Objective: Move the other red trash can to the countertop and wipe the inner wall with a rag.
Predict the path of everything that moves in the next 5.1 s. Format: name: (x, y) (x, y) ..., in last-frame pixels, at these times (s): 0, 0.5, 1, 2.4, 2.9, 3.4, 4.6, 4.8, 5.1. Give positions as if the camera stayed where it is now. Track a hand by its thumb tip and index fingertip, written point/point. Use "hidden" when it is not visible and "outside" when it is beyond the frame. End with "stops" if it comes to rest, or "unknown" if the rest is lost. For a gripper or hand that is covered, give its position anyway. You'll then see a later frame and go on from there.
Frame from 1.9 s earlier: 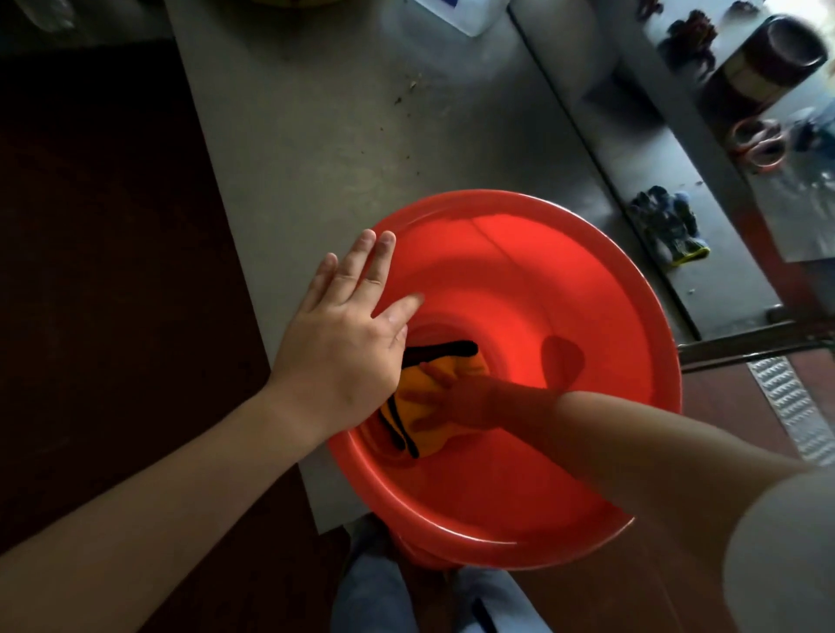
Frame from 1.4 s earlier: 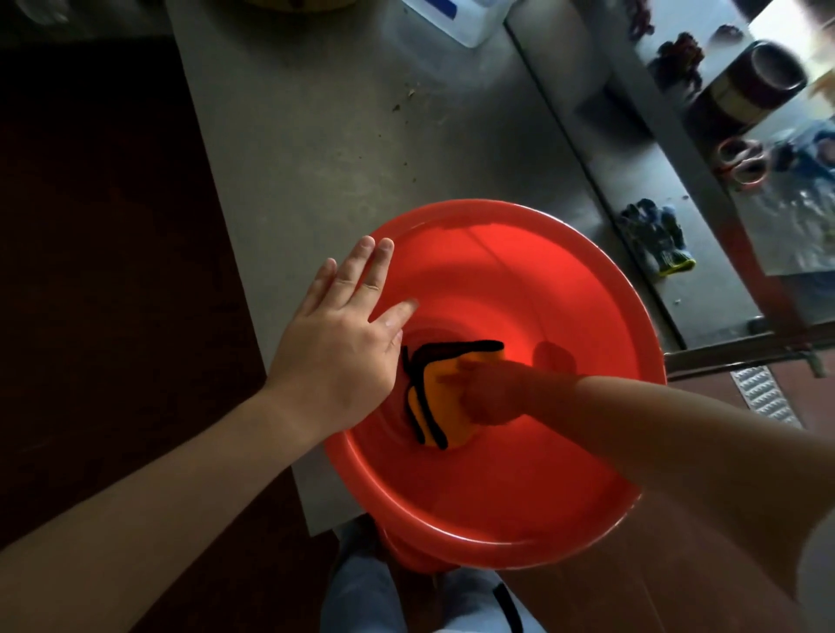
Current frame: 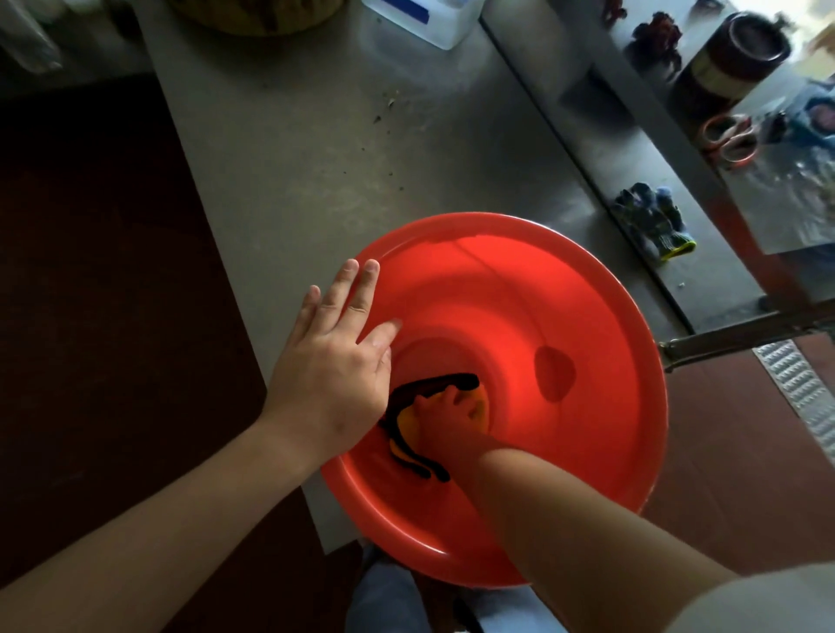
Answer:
yellow rag with black trim: (434, 424) (417, 412) (424, 368) (448, 368) (435, 369) (421, 370) (451, 411) (474, 396) (510, 368)
left hand: (383, 349)/(393, 323) (386, 352)/(396, 327) (382, 356)/(393, 332) (388, 353)/(399, 327) (388, 346)/(398, 322) (386, 353)/(401, 322) (393, 344)/(400, 329) (393, 342)/(402, 326) (389, 332)/(404, 302)
right hand: (427, 423)/(423, 396) (388, 412)/(387, 386) (414, 368)/(406, 361) (443, 367)/(436, 354) unknown

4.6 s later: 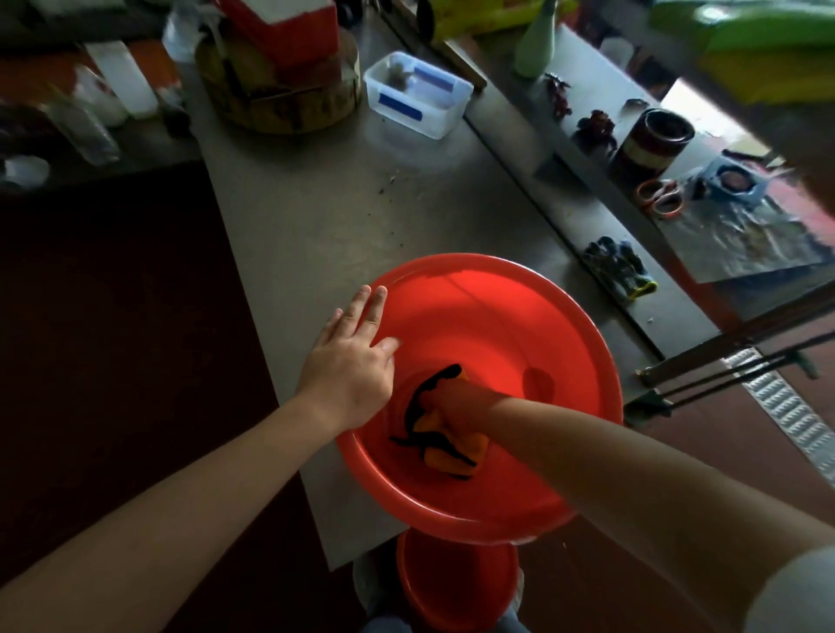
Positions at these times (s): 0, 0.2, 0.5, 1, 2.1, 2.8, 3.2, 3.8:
red plastic bucket with wire handle: (475, 398) (472, 397) (467, 393) (469, 405) (469, 405) (464, 408) (455, 397) (487, 420)
yellow rag with black trim: (444, 423) (462, 408) (488, 375) (592, 345) (599, 444) (727, 361) (733, 403) (634, 471)
left hand: (391, 352)/(397, 344) (391, 351)/(399, 341) (388, 340)/(399, 320) (526, 317)/(514, 281) (604, 415)/(603, 383) (620, 487)/(577, 463) (571, 459)/(552, 434) (475, 402)/(450, 373)
right hand: (425, 398)/(425, 410) (461, 397)/(452, 392) (491, 363)/(478, 360) (628, 345)/(577, 324) (660, 429)/(623, 340) (777, 310)/(763, 291) (761, 348)/(717, 331) (626, 413)/(589, 405)

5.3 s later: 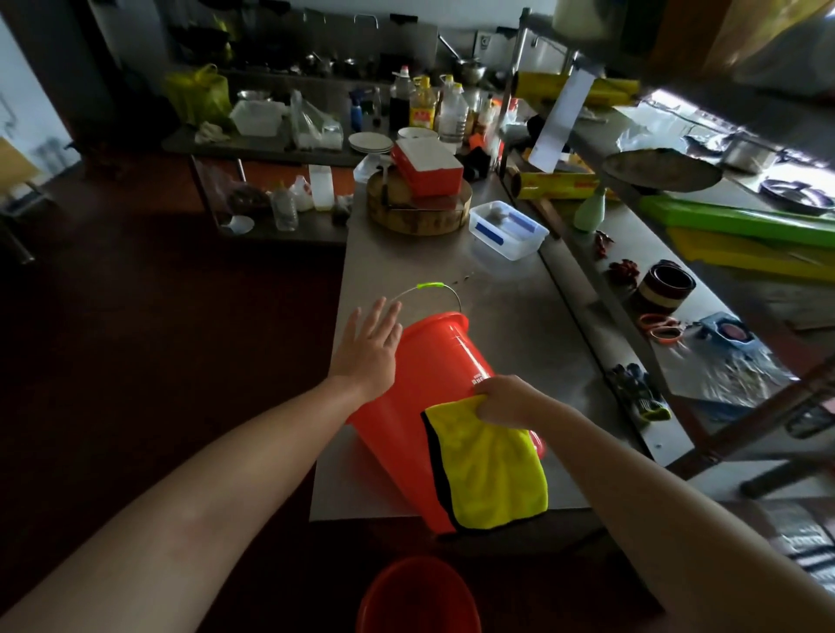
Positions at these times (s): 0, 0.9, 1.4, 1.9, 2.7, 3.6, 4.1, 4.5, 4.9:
red plastic bucket with wire handle: (437, 418) (422, 433) (413, 434) (414, 431) stops
yellow rag with black trim: (485, 463) (438, 413) (433, 418) (403, 422) (471, 402) (461, 418) stops
left hand: (381, 347)/(396, 313) (374, 355)/(391, 332) (353, 366)/(388, 337) (350, 378)/(365, 361) (363, 379)/(361, 367) (355, 378)/(372, 344) (365, 421)/(378, 376) (399, 474)/(374, 421) (444, 560)/(402, 480)
right hand: (485, 411)/(471, 397) (453, 377)/(442, 352) (385, 410)/(398, 365) (355, 441)/(349, 400) (450, 373)/(463, 351) (421, 408)/(431, 367) stops

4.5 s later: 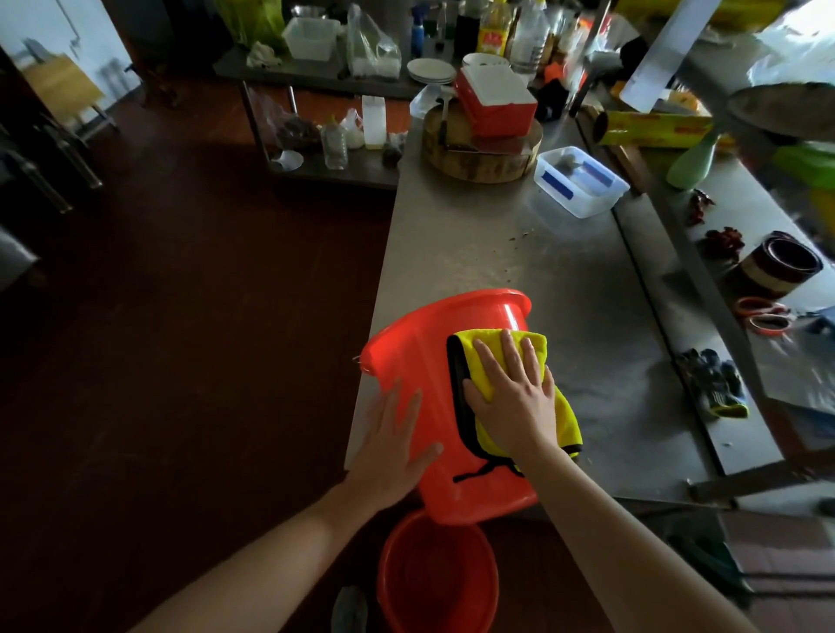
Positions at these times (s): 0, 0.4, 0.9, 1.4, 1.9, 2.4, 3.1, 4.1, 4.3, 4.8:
red plastic bucket with wire handle: (462, 405) (466, 402) (452, 385) (449, 386) (456, 386) (463, 385) (467, 388) stops
yellow rag with black trim: (511, 397) (518, 397) (499, 385) (456, 367) (521, 383) (462, 384) (531, 430) (485, 344) (488, 359) (498, 465)
left hand: (440, 447)/(418, 387) (479, 537)/(442, 451) (421, 502)/(414, 430) (419, 497)/(413, 432) (422, 492)/(413, 429) (423, 483)/(422, 426) (428, 490)/(430, 424) (420, 483)/(409, 418) (421, 480)/(406, 415) (428, 477)/(414, 419)
right hand: (468, 380)/(485, 339) (475, 379)/(492, 338) (458, 366)/(472, 325) (406, 365)/(405, 330) (504, 350)/(525, 327) (414, 391)/(406, 355) (498, 407)/(524, 374) (442, 334)/(450, 305) (445, 351)/(452, 320) (451, 472)/(463, 427)

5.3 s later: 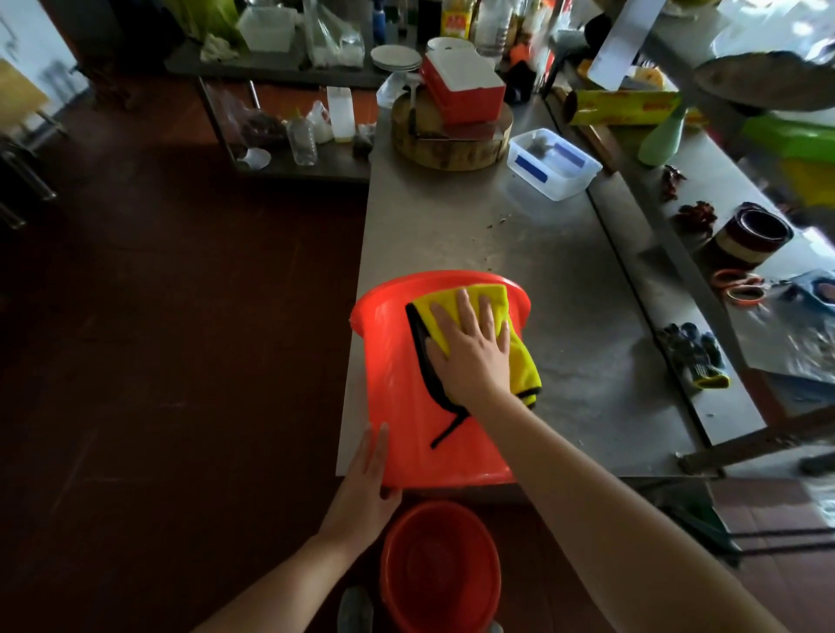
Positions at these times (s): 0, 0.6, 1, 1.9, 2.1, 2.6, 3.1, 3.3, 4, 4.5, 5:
red plastic bucket with wire handle: (444, 378) (452, 379) (440, 378) (406, 377) (405, 379) (380, 380) (365, 381) (374, 381) (438, 387) (418, 385) (446, 379)
yellow rag with black trim: (472, 348) (502, 445) (491, 416) (459, 424) (455, 433) (455, 415) (450, 414) (452, 419) (499, 429) (425, 348) (489, 345)
left hand: (399, 486)/(374, 421) (434, 478)/(392, 410) (416, 480)/(403, 409) (398, 481)/(351, 406) (424, 480)/(393, 395) (374, 498)/(347, 405) (375, 442)/(317, 381) (379, 447)/(324, 380) (432, 497)/(402, 406) (400, 490)/(381, 413) (425, 489)/(449, 416)
right hand: (430, 340)/(439, 307) (463, 444)/(478, 397) (455, 412)/(463, 369) (427, 432)/(431, 383) (431, 450)/(426, 393) (442, 407)/(452, 364) (434, 395)/(446, 363) (439, 402)/(452, 368) (461, 418)/(489, 373) (374, 347)/(385, 308) (451, 329)/(472, 294)

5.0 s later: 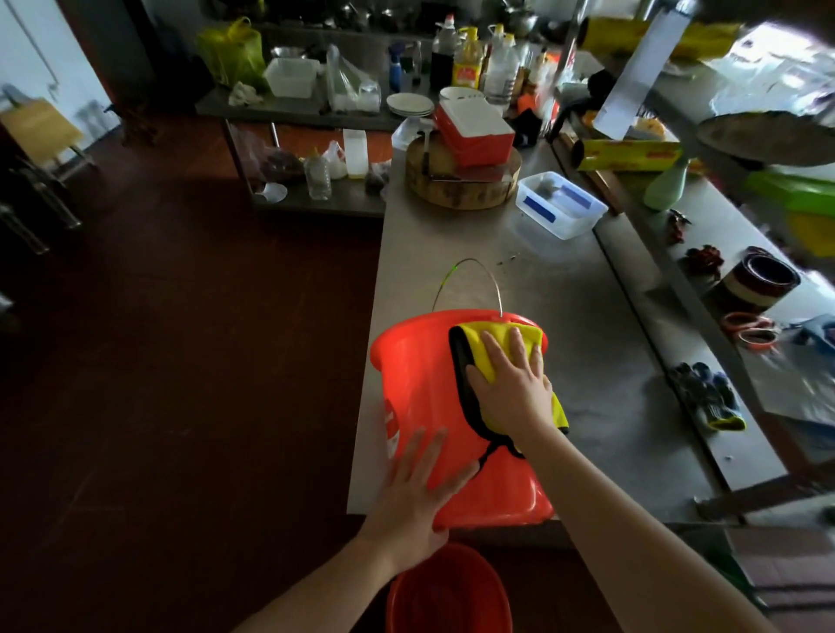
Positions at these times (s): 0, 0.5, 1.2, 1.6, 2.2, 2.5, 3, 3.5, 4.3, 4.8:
yellow rag with black trim: (506, 385) (521, 388) (515, 393) (544, 433) (551, 446) (523, 461) (551, 471) (507, 486) (501, 394) (522, 482)
left hand: (441, 532)/(467, 457) (441, 531)/(458, 448) (449, 524)/(472, 450) (455, 524)/(474, 448) (467, 525)/(457, 441) (465, 516)/(438, 441) (470, 528)/(433, 433) (470, 512)/(447, 442) (457, 515)/(411, 435) (477, 514)/(434, 429)
right hand: (469, 368)/(489, 333) (501, 364)/(521, 339) (480, 382)/(495, 349) (515, 407)/(537, 378) (537, 419)/(554, 396) (482, 459)/(494, 415) (534, 449)/(555, 419) (464, 516)/(468, 467) (458, 393)/(469, 355) (484, 489)/(498, 442)

